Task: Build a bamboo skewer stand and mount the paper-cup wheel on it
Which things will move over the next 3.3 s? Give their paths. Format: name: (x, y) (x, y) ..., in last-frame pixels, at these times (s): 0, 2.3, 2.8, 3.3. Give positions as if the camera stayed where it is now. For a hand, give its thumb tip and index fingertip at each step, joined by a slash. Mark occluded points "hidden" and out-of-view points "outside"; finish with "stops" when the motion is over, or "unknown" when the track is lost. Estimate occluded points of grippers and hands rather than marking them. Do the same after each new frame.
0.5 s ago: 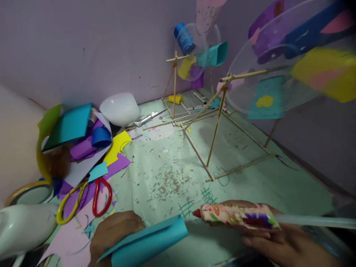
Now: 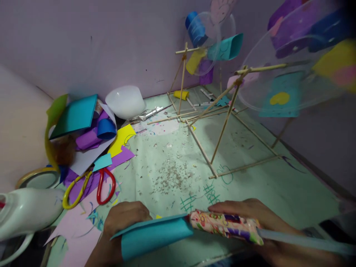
red floral-patterned hot glue gun: (226, 225) (262, 150) (232, 141) (232, 141)
right hand: (233, 237)/(209, 223) (258, 164)/(255, 165) (235, 171)/(235, 153) (194, 216)/(175, 190)

